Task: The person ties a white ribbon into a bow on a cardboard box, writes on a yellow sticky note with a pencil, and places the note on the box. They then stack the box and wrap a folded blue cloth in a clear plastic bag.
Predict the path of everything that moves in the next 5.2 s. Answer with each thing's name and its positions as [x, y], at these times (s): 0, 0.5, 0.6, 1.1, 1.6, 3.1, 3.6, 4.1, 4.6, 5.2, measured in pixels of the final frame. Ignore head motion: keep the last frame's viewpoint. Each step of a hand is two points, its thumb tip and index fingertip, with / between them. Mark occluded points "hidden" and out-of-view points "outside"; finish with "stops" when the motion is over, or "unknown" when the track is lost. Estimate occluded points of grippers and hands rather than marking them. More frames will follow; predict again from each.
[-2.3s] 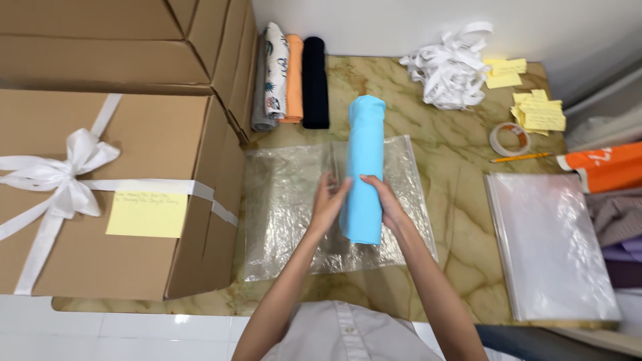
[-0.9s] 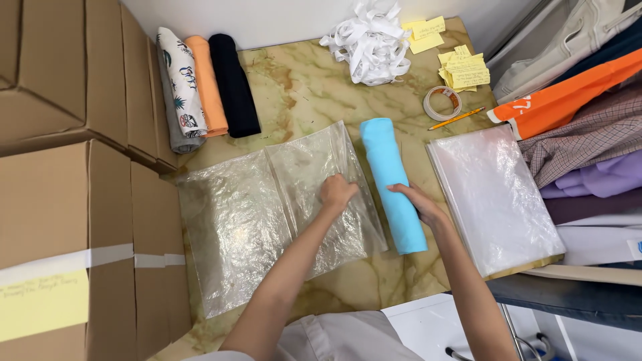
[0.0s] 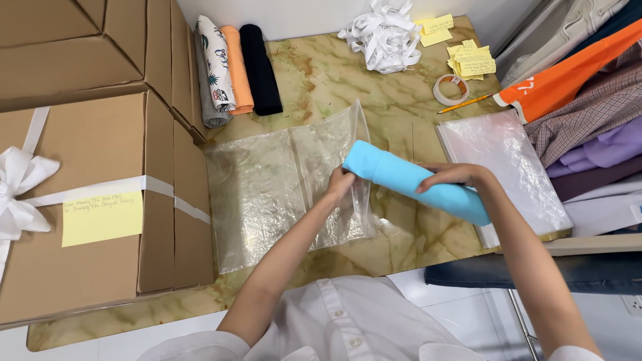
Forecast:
rolled light blue cloth: [417, 183] [409, 175] [395, 171] [351, 163] [330, 164] [308, 173] [294, 177] [292, 182] [274, 186] [269, 186]
clear plastic bag: [291, 194] [301, 190] [302, 190] [294, 192] [290, 189] [301, 188] [301, 184] [297, 187] stops
left hand: [356, 176]/[359, 170] [368, 171]/[365, 179] [368, 168]/[367, 177] [366, 205]/[357, 214] [369, 198]/[367, 209] [352, 214]/[355, 212] [325, 180]/[320, 165] [328, 166]/[307, 148] [327, 164]/[308, 150] [322, 155]/[303, 141]
right hand: [412, 194]/[406, 173] [403, 189]/[407, 165] [389, 184]/[393, 163] [341, 161]/[347, 158] [317, 150]/[327, 156] [299, 163]/[318, 173] [373, 146]/[369, 147] [354, 152]/[362, 156] [358, 163]/[365, 165] [361, 165]/[371, 169]

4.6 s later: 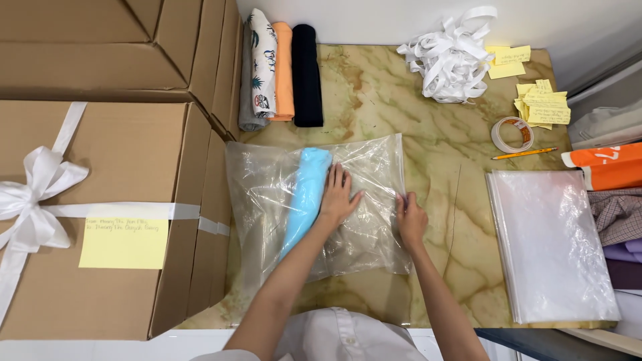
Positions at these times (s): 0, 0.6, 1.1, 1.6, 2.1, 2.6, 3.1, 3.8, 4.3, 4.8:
rolled light blue cloth: [305, 204] [301, 204] [299, 210] [298, 209] [287, 210] [278, 209] [273, 207] [275, 211] [282, 205] [282, 205]
clear plastic bag: [321, 211] [326, 212] [333, 216] [342, 219] [341, 219] [340, 219] [338, 217] [339, 213] [346, 207] [346, 206]
left hand: [365, 193]/[348, 172] [363, 184]/[344, 162] [357, 194]/[334, 172] [348, 192]/[329, 171] [332, 209]/[316, 188] [317, 231]/[302, 209] [311, 210]/[298, 187] [402, 305]/[402, 239] [338, 265]/[362, 250] [340, 251]/[342, 235]
right hand: [398, 197]/[404, 200] [401, 199]/[410, 204] [412, 205]/[418, 212] [423, 211]/[429, 219] [423, 209]/[428, 218] [421, 208]/[429, 216] [422, 212]/[427, 216] [417, 223]/[416, 220] [427, 231]/[439, 233] [418, 205]/[431, 196]

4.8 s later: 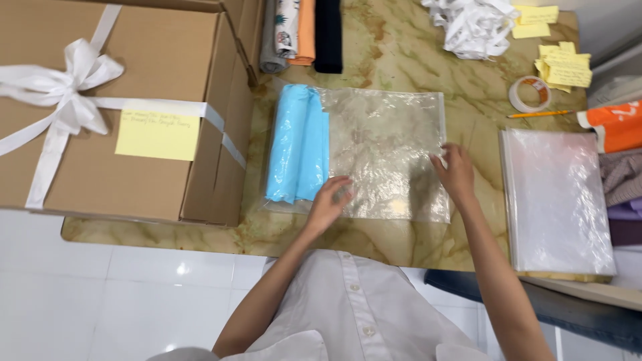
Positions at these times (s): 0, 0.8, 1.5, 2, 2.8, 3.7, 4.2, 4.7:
rolled light blue cloth: [298, 144] [288, 146] [376, 153] [368, 137] [367, 126] [364, 140] [365, 130] [365, 132]
clear plastic bag: [359, 152] [349, 154] [388, 163] [374, 150] [365, 142] [360, 157] [362, 152] [362, 152]
left hand: [351, 193]/[354, 179] [316, 201]/[315, 206] [303, 123]/[303, 126] [303, 100]/[303, 108] [298, 163]/[299, 162] [299, 160]/[299, 165] [358, 168]/[364, 140] [357, 172]/[358, 146]
right hand: [431, 156]/[444, 148] [351, 89]/[355, 92] [481, 106]/[471, 112] [477, 110]/[460, 122] [438, 176]/[436, 184] [426, 173]/[429, 180] [372, 159]/[380, 137] [370, 166]/[394, 139]

